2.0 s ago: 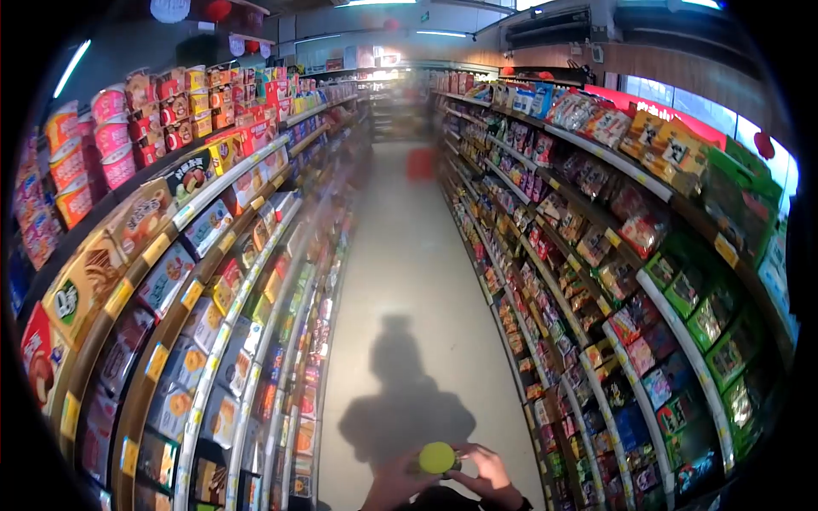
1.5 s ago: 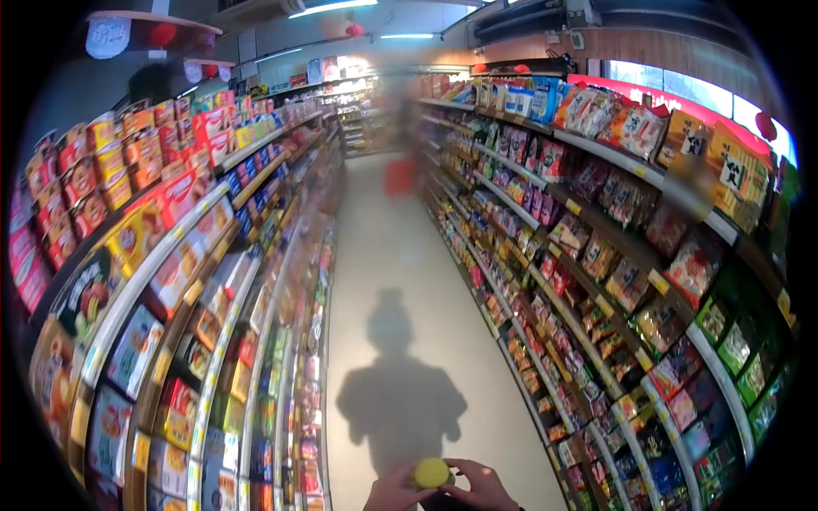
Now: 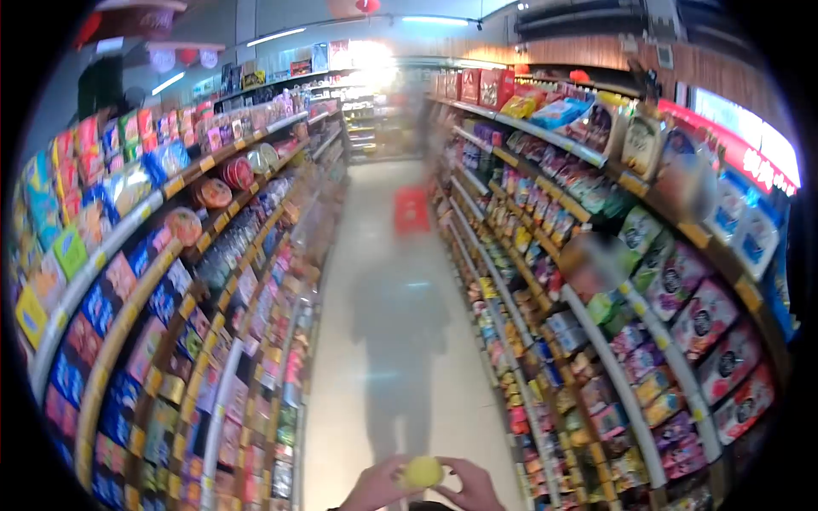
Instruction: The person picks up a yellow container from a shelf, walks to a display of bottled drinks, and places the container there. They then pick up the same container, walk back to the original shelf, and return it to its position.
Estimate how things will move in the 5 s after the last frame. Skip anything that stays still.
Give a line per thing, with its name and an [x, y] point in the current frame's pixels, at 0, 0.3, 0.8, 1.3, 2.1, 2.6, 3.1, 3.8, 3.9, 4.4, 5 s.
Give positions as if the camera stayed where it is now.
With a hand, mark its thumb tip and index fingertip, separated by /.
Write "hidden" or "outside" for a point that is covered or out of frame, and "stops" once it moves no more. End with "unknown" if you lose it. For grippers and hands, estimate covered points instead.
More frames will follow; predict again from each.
jar with yellow lid: [423, 473] [388, 367] [403, 246] [396, 206] [463, 168] [488, 166] hidden hidden hidden hidden hidden
left hand: [424, 486]/[413, 460] [389, 386]/[380, 364] [403, 255]/[400, 245] [395, 211]/[392, 205] [458, 167]/[463, 164] [486, 162]/[490, 161] [490, 167]/[494, 169] [486, 169]/[486, 171] [486, 171]/[486, 173] [470, 225]/[469, 229] [469, 286]/[465, 289]
right hand: [435, 485]/[439, 463] [398, 372]/[402, 353] [405, 248]/[412, 242] [403, 206]/[403, 202] [461, 173]/[467, 168] [490, 170]/[495, 168] [492, 165]/[496, 164] [488, 165]/[494, 165] [485, 166]/[492, 163] [459, 217]/[465, 218] [426, 277]/[428, 284]

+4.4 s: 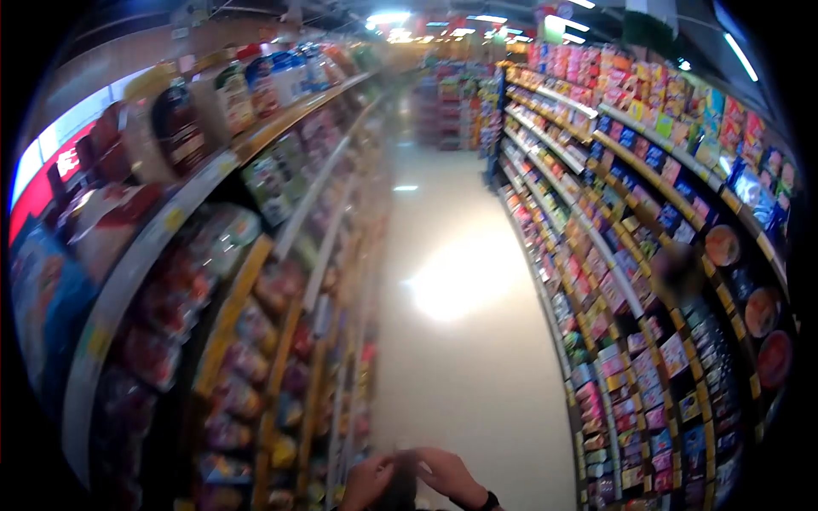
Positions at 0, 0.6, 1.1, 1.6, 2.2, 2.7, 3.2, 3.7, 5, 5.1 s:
left hand: [390, 466]/[394, 460] [452, 277]/[459, 269] [479, 193]/[484, 188] [471, 155]/[474, 152] [474, 132]/[477, 130] [469, 119]/[470, 119] [462, 106]/[463, 106] [460, 99]/[459, 99] [452, 89]/[453, 89] [453, 85]/[453, 86]
right hand: [419, 465]/[408, 455] [499, 307]/[497, 295] [500, 202]/[495, 194] [486, 152]/[481, 147] [483, 128]/[481, 127] [476, 110]/[474, 110] [467, 100]/[466, 101] [463, 98]/[460, 96] [462, 89]/[462, 89] [463, 87]/[462, 87]

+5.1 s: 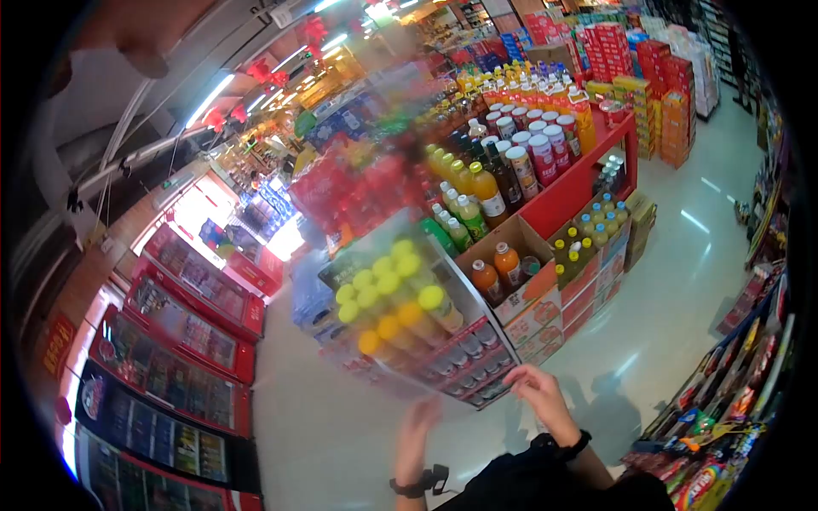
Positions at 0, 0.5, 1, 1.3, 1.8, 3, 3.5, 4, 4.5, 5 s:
jar with yellow lid: [437, 305] [437, 305] [436, 304] [435, 305] [435, 305] [452, 358] outside hidden hidden hidden
left hand: [433, 415]/[433, 400] [413, 315]/[418, 313] [413, 305]/[423, 294] [412, 313]/[425, 297] [406, 312]/[420, 302] [398, 335]/[412, 337] outside unknown
right hand: [513, 388]/[508, 379] [455, 321]/[454, 314] [439, 312]/[443, 307] [437, 306]/[441, 298] [433, 306]/[442, 295] [437, 361]/[473, 350] outside unknown

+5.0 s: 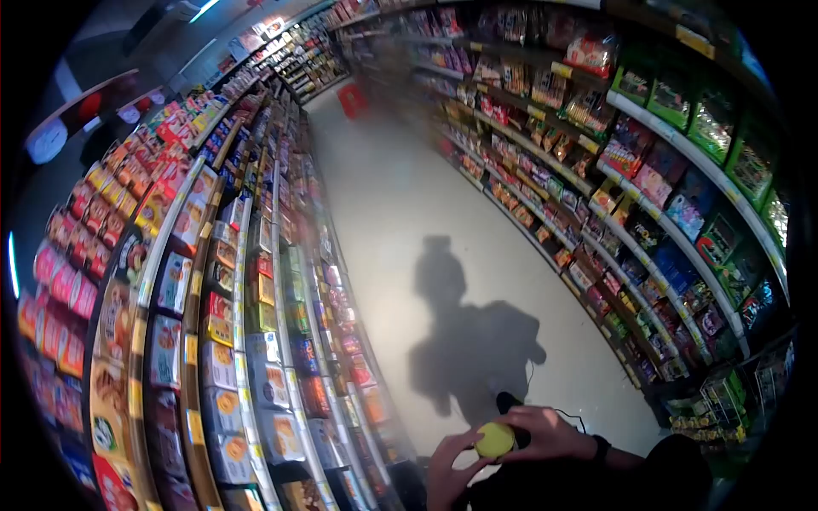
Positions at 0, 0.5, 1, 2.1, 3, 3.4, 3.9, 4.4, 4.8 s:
jar with yellow lid: [495, 441] [363, 239] [321, 138] [328, 81] [338, 62] [340, 55] [349, 48] [364, 44] [366, 44]
left hand: [489, 466]/[479, 444] [365, 263]/[360, 252] [331, 154]/[332, 153] [332, 88]/[332, 88] [340, 68]/[340, 67] [343, 61]/[343, 59] [352, 55]/[352, 53] [366, 49]/[368, 47] [371, 48]/[375, 46]
right hand: [500, 461]/[495, 428] [374, 260]/[372, 249] [326, 150]/[332, 146] [333, 88]/[336, 86] [341, 67]/[343, 65] [342, 59]/[345, 58] [351, 52]/[353, 50] [363, 50]/[367, 47] [364, 49]/[368, 47]

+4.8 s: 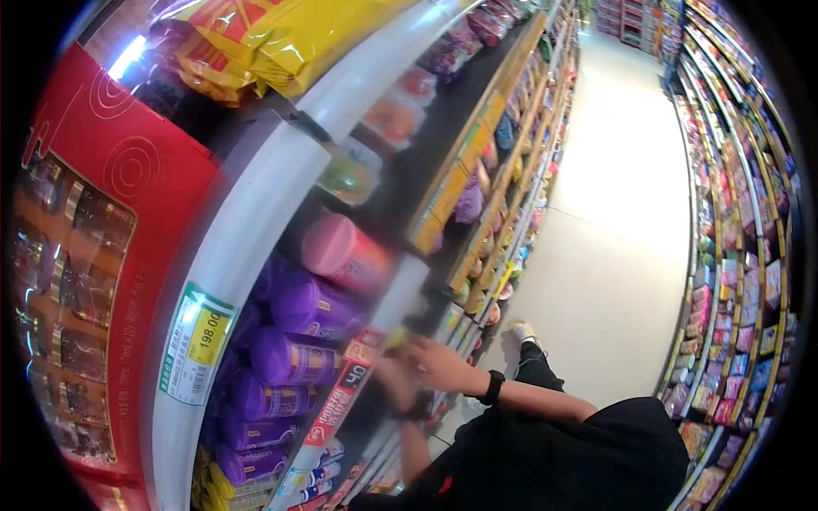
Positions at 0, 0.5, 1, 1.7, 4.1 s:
jar with yellow lid: [399, 342] [409, 328] hidden hidden hidden
left hand: [404, 336]/[379, 326] [507, 315]/[504, 305] [636, 232]/[636, 225] [660, 112]/[665, 113] [631, 11]/[631, 12]
right hand: [415, 375]/[405, 351] [519, 328]/[510, 310] [657, 256]/[653, 251] [678, 122]/[676, 127] [639, 7]/[638, 7]

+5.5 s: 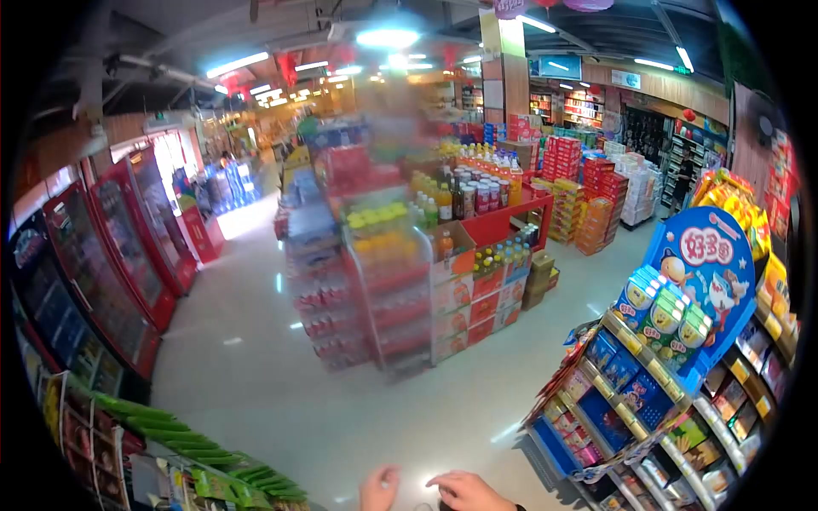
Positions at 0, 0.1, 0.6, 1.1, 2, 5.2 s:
left hand: [398, 475]/[398, 470] [393, 445]/[393, 440] [369, 335]/[369, 332] [357, 271]/[357, 265] [361, 229]/[351, 223] unknown
right hand: [446, 491]/[433, 481] [440, 461]/[429, 452] [397, 333]/[388, 325] [380, 272]/[378, 266] [371, 235]/[367, 230] unknown

